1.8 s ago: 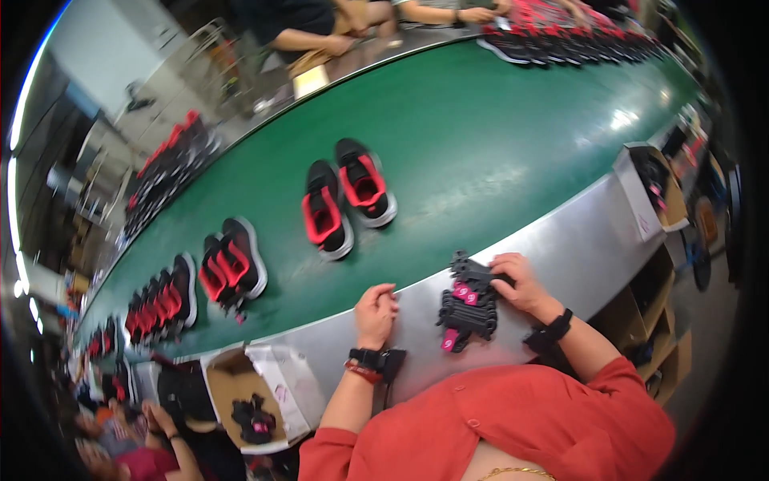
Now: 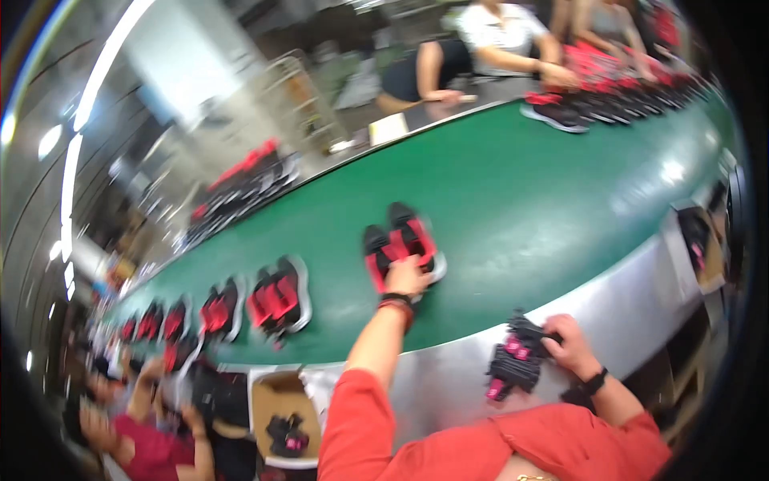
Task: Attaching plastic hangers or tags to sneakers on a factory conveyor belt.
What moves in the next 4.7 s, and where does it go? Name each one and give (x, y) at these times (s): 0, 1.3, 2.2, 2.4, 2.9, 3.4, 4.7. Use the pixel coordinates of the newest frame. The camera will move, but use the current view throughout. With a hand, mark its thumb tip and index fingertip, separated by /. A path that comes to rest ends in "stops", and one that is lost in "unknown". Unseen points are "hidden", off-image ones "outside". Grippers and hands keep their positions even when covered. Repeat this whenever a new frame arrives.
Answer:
black sneaker with red lining: (381, 256) (415, 249) (401, 255) (398, 256) (390, 258) (384, 261) (431, 254)
black sneaker with red lining: (416, 240) (463, 242) (448, 248) (445, 249) (437, 252) (430, 253) (462, 237)
left hand: (430, 276)/(420, 265) (463, 285)/(446, 267) (448, 290)/(431, 272) unknown
right hand: (546, 343)/(551, 334) (539, 344)/(542, 339) (540, 344)/(544, 339) (541, 344)/(544, 338) (541, 344)/(543, 339) (541, 344)/(544, 338) (502, 285)/(490, 277)

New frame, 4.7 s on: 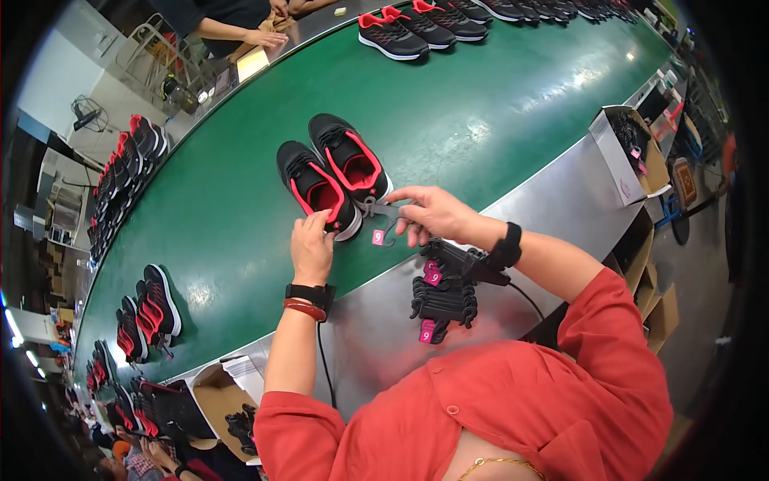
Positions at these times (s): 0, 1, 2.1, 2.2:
black sneaker with red lining: (316, 189) (271, 222) stops
black sneaker with red lining: (350, 159) (350, 159) (300, 173) (300, 176)
black plastic hanger with pink size tag: (382, 214) (355, 258) (322, 224) (321, 226)
left hand: (332, 235)/(329, 213) (328, 253)/(323, 250) (304, 252)/(309, 238) (304, 254)/(309, 239)
right hand: (405, 210)/(390, 202) (368, 250)/(355, 245) (340, 220)/(339, 203) (338, 223)/(336, 206)

